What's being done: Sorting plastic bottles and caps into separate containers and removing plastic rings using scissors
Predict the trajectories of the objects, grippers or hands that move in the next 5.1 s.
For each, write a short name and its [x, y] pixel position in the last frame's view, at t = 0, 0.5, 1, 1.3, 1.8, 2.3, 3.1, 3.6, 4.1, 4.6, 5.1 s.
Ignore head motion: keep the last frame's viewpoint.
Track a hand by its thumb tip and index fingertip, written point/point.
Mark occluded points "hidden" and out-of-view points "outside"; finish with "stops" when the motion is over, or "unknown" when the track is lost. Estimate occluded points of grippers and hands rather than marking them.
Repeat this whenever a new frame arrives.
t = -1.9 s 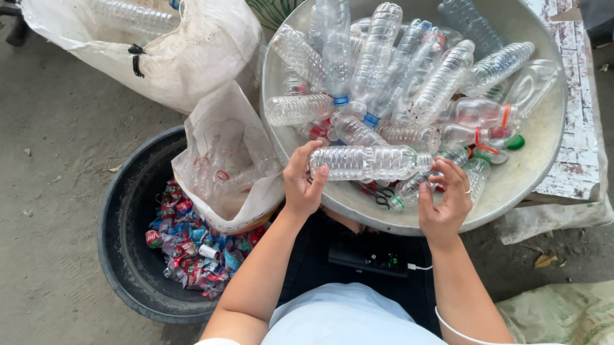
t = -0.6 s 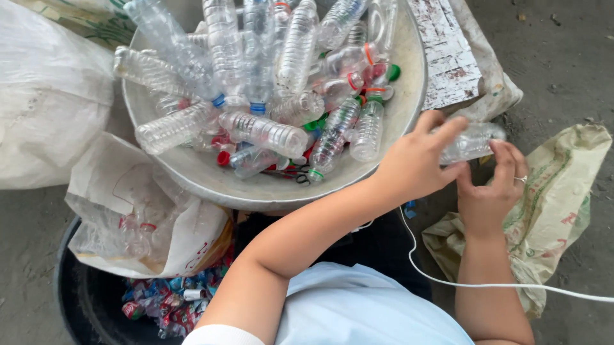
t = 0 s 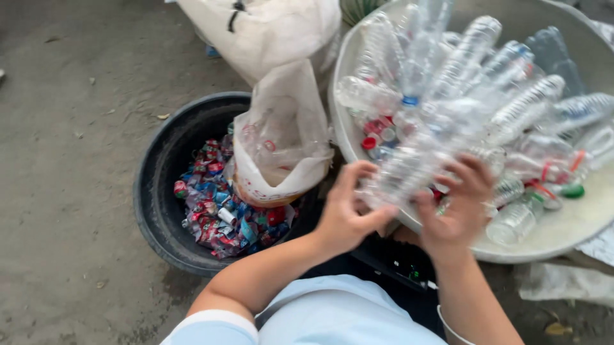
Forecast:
clear ribbed plastic bottle: [408, 168] [338, 152] [290, 142] hidden hidden hidden hidden hidden hidden hidden hidden
clear ribbed plastic bottle: [428, 145] [428, 145] [428, 145] [428, 145] [428, 147] [436, 146] [429, 152] [310, 128] [289, 126] stops
black power bank: [398, 264] [398, 264] [398, 264] [398, 264] [398, 264] [398, 264] [398, 264] [398, 264] [398, 264] [405, 261] [390, 273]
left hand: [402, 212]/[380, 169] [269, 165]/[257, 162] [235, 168]/[229, 147] [249, 165]/[242, 147] [421, 182]/[413, 156] [424, 195]/[422, 172] [389, 225]/[387, 194] [292, 165]/[281, 144] [349, 217]/[350, 203] [369, 264]/[383, 237] [356, 268]/[376, 244]
right hand: [414, 189]/[454, 165] [358, 191]/[365, 162] [379, 192]/[385, 170] [409, 187]/[413, 174] [432, 180]/[458, 157] [454, 186]/[462, 174] [422, 210]/[440, 176] [312, 163]/[320, 150] [445, 265]/[433, 243] [426, 275]/[428, 249] [413, 272]/[413, 257]

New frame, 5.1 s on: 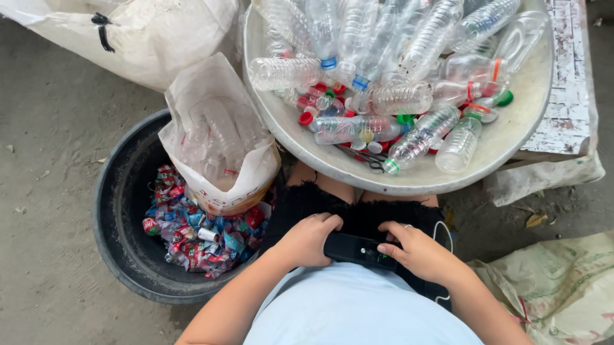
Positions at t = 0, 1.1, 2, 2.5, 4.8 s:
black power bank: [361, 251] [333, 260] stops
small clear bottle with blue neck ring: [355, 129] [359, 138] [301, 127] [197, 161] [190, 162]
left hand: [326, 260]/[338, 229] [327, 153]/[331, 123] [288, 157]/[262, 113] [241, 194]/[226, 178] [309, 165]/[305, 156]
right hand: [380, 244]/[378, 228] [424, 131]/[409, 125] [321, 165]/[320, 131] [289, 189]/[271, 160] unknown

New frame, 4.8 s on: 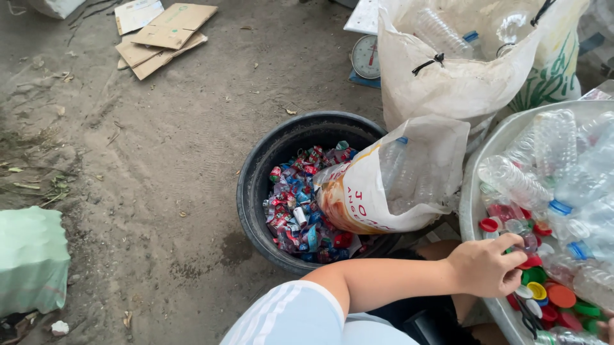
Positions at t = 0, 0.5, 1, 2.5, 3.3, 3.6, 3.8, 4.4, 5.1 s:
ribbed bottle with white cap: [595, 285] [595, 285] hidden [571, 294] [553, 307] [545, 299] [540, 299] [538, 298] [530, 294]
left hand: [515, 269]/[521, 259] [516, 269]/[521, 261] [511, 265]/[511, 260] [563, 310]/[570, 276] [533, 299]/[579, 285] [557, 268]/[570, 254] [547, 257]/[546, 256] [553, 255]/[556, 256] [532, 245]/[532, 254]

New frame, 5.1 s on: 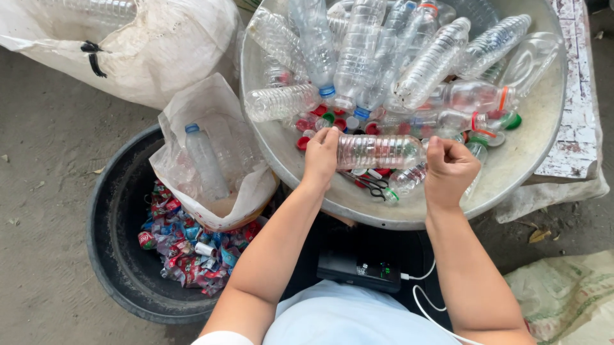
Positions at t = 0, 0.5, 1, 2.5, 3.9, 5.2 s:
ribbed bottle with white cap: [379, 152] [379, 143] [391, 151] [554, 207] [360, 119] [363, 139]
left hand: [337, 129]/[345, 134] [340, 135]/[335, 119] [349, 147]/[347, 130] [563, 225]/[581, 187] [346, 145]/[330, 122] [354, 174]/[326, 158]
right hand: [437, 136]/[431, 149] [441, 136]/[436, 145] [446, 160]/[454, 144] [542, 226]/[562, 218] [450, 156]/[460, 138] [394, 170]/[414, 142]

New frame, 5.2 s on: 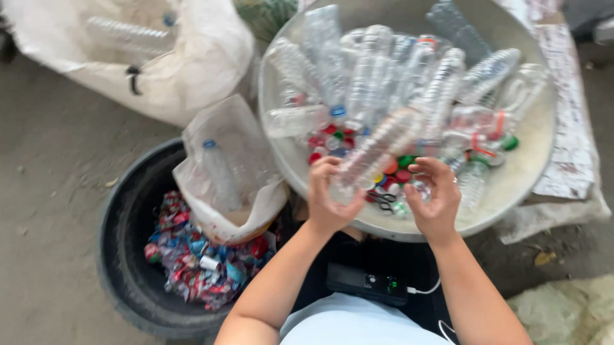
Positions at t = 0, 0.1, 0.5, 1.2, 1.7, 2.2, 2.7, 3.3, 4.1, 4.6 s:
ribbed bottle with white cap: [376, 153] [400, 158] [260, 152] [252, 149] stops
tall clear bottle with white neck: [367, 75] [367, 75] [367, 75] [367, 75] [372, 101] [274, 145] [208, 174] hidden hidden hidden
short clear ribbed bottle: [297, 121] [297, 121] [297, 121] [297, 121] [297, 121] [297, 121] [297, 121] [300, 122] [266, 141] [239, 167]
left hand: [365, 188]/[339, 170] [379, 196]/[361, 173] [275, 194]/[247, 189] [359, 147]/[345, 135] [359, 150]/[342, 141] [291, 206]/[271, 202] [258, 204]/[249, 195] [294, 141]/[278, 114] [284, 183]/[251, 155] [274, 197]/[258, 187]
right hand: [404, 186]/[424, 159] [387, 186]/[428, 158] [288, 199]/[303, 159] [384, 168]/[387, 158] [380, 168]/[388, 151] [290, 193]/[307, 150] [268, 211]/[257, 197] [399, 174]/[394, 162] [282, 172]/[280, 139] [278, 203]/[268, 185]

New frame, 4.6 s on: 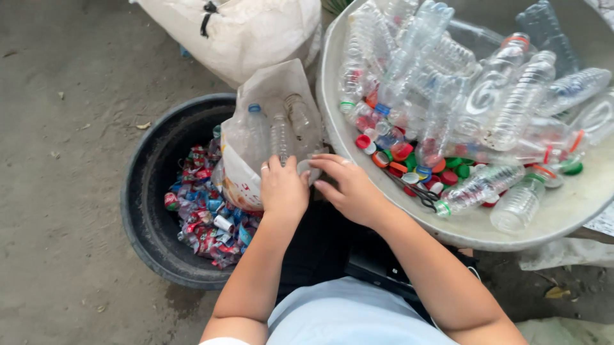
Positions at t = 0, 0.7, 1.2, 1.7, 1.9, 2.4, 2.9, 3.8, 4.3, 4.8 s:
bluish bottle with blue cap: [439, 123] [434, 114] [465, 97] [306, 104] [262, 133] [263, 141] stops
small clear bottle with green cap: [519, 203] [519, 203] [519, 203] [519, 203] [519, 203] [519, 203] [519, 203] [469, 206] [458, 208] [440, 191]
left hand: [309, 177]/[295, 163] [425, 148]/[412, 132] [446, 130]/[436, 105] [308, 145]/[293, 115] [286, 167]/[277, 156] [316, 147]/[306, 124] [433, 180]/[447, 164] [434, 184]/[448, 171] [444, 166]/[459, 151] [403, 199]/[412, 164]
right hand: [320, 183]/[312, 164] [439, 153]/[447, 134] [458, 134]/[485, 111] [309, 144]/[316, 114] [288, 175]/[289, 166] [336, 164]/[334, 141] [561, 182]/[577, 170] [510, 197]/[507, 192] [499, 218]/[493, 201] [467, 219]/[462, 203]

